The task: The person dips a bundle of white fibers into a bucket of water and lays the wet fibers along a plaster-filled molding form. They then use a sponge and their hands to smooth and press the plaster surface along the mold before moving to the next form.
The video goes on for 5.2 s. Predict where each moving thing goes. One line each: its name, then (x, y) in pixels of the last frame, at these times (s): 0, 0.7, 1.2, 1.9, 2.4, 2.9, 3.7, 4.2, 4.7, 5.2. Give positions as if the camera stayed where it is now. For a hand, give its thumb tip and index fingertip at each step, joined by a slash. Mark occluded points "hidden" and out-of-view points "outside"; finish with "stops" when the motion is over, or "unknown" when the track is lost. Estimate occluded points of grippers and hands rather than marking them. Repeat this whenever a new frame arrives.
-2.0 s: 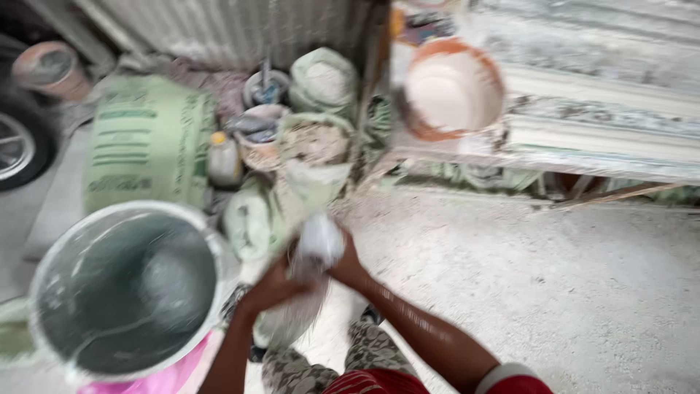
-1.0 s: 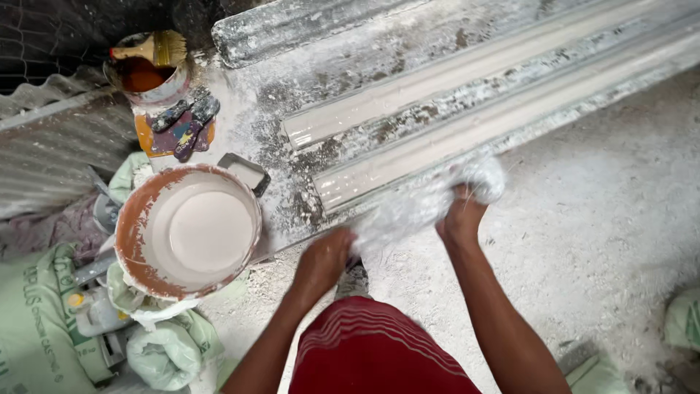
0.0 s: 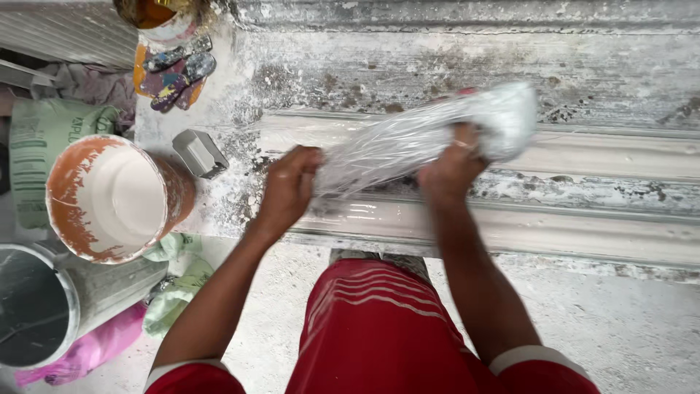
bundle of white fibers: (437, 134) (521, 147) (478, 129) (601, 126) (614, 128) (634, 131) outside outside outside outside
left hand: (313, 162)/(326, 152) (252, 119)/(239, 110) (314, 153)/(323, 157) (371, 159)/(377, 162) (440, 184)/(449, 172) (510, 172)/(512, 165) (467, 169)/(463, 169) (554, 192)/(559, 193) (613, 209)/(623, 208) outside
right hand: (467, 123)/(486, 115) (576, 155)/(597, 144) (524, 123)/(574, 135) (656, 130)/(678, 112) (656, 132)/(651, 115) (683, 146)/(664, 109) outside outside outside outside

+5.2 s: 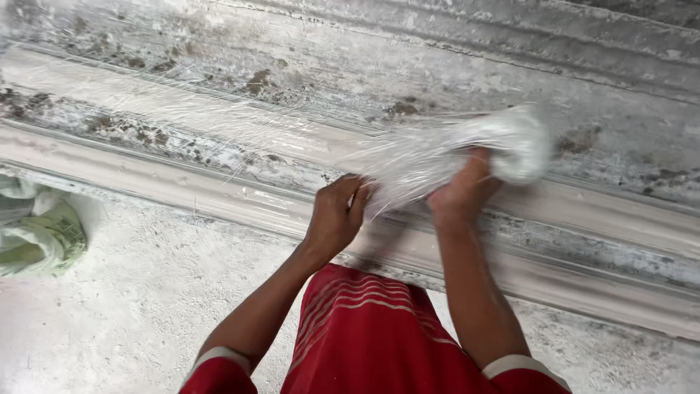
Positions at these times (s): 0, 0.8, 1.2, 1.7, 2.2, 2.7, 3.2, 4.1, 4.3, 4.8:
bundle of white fibers: (465, 144) (645, 152) (557, 181) (560, 184) outside outside outside outside outside outside
left hand: (364, 189)/(363, 189) (339, 161)/(351, 160) (407, 213)/(417, 205) (450, 218)/(451, 195) (392, 155)/(367, 136) (426, 183)/(420, 175) (481, 203)/(479, 208) (599, 247)/(593, 226) (575, 242)/(583, 241) (658, 280)/(656, 270)
right hand: (494, 145)/(485, 145) (685, 168)/(688, 142) (579, 189)/(577, 179) (591, 189)/(581, 185) outside outside outside outside outside outside

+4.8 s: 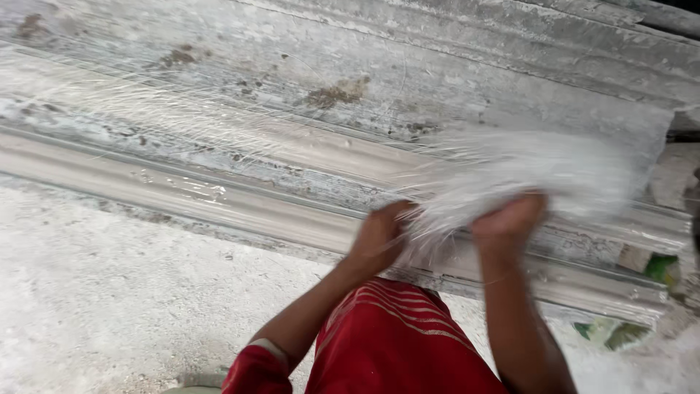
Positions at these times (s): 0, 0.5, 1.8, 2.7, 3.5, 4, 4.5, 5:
bundle of white fibers: (520, 177) (504, 199) (635, 232) outside outside (647, 202) outside outside
left hand: (407, 219)/(410, 210) (383, 211)/(386, 188) (450, 223)/(446, 225) (493, 193)/(483, 195) (402, 177)/(395, 177) (512, 252)/(516, 231) (377, 163)/(378, 162) (240, 143)/(232, 123)
right hand: (548, 177)/(534, 168) (538, 200)/(539, 192) (649, 245)/(640, 219) outside outside (616, 215)/(644, 196) outside outside

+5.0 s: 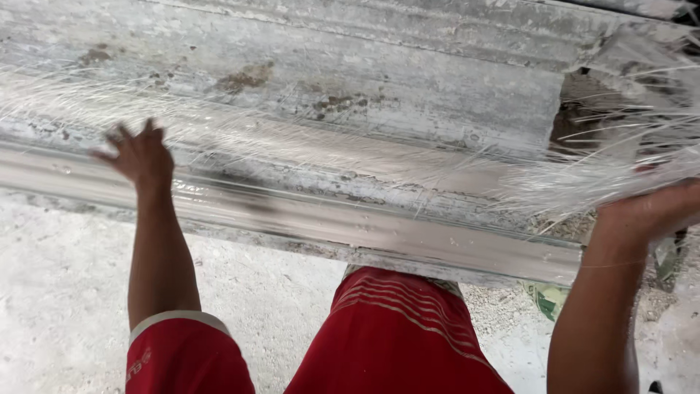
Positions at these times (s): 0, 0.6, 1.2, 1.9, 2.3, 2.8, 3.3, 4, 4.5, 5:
bundle of white fibers: (640, 159) (686, 170) outside outside outside outside outside outside outside outside
left hand: (158, 130)/(150, 111) (464, 199)/(458, 201) (532, 215)/(527, 214) (539, 195)/(534, 196) (594, 238)/(591, 224) (546, 189)/(542, 167) (541, 191)/(533, 190) (516, 186)/(509, 184) (456, 182)/(449, 184) (453, 189)/(449, 180)
right hand: outside/(673, 141) outside/(680, 165) (677, 190)/(674, 184) outside outside outside outside outside outside outside

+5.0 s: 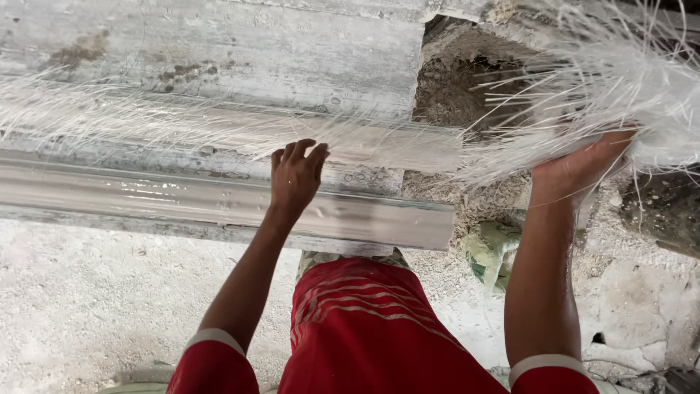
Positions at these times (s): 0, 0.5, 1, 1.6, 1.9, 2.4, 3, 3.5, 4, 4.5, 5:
bundle of white fibers: (618, 104) (493, 113) (582, 52) (345, 29) (239, 21) outside outside outside outside outside outside
left hand: (326, 154)/(325, 146) (396, 180)/(396, 152) (256, 117)/(227, 88) (62, 93)/(66, 95) outside outside outside outside outside outside outside
right hand: (632, 121)/(627, 88) (533, 122)/(511, 106) (611, 80)/(589, 39) outside outside outside outside outside outside outside outside

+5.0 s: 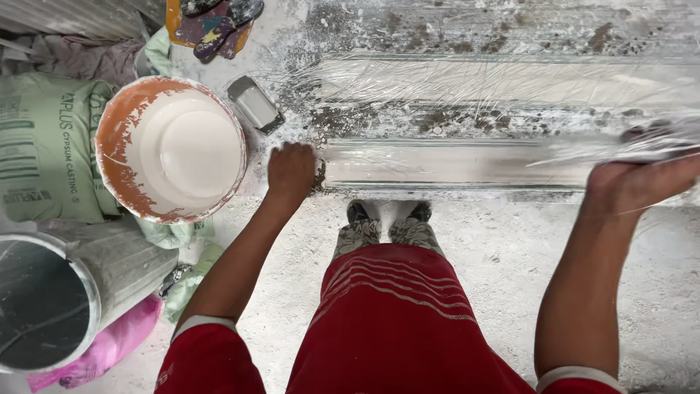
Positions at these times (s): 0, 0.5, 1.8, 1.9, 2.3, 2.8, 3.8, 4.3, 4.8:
bundle of white fibers: (645, 144) (531, 163) (560, 160) (632, 152) (618, 159) outside outside outside outside
left hand: (307, 160)/(303, 157) (370, 194)/(374, 193) (412, 208)/(420, 207) (401, 198)/(403, 201) (466, 198)/(447, 174) (416, 180)/(393, 170) (522, 199)/(521, 201) (601, 226)/(615, 212) (692, 234)/(675, 220)
right hand: outside/(674, 126) (553, 159)/(532, 134) (603, 164)/(587, 132) (676, 141)/(667, 109) (640, 149)/(613, 126) outside outside outside outside

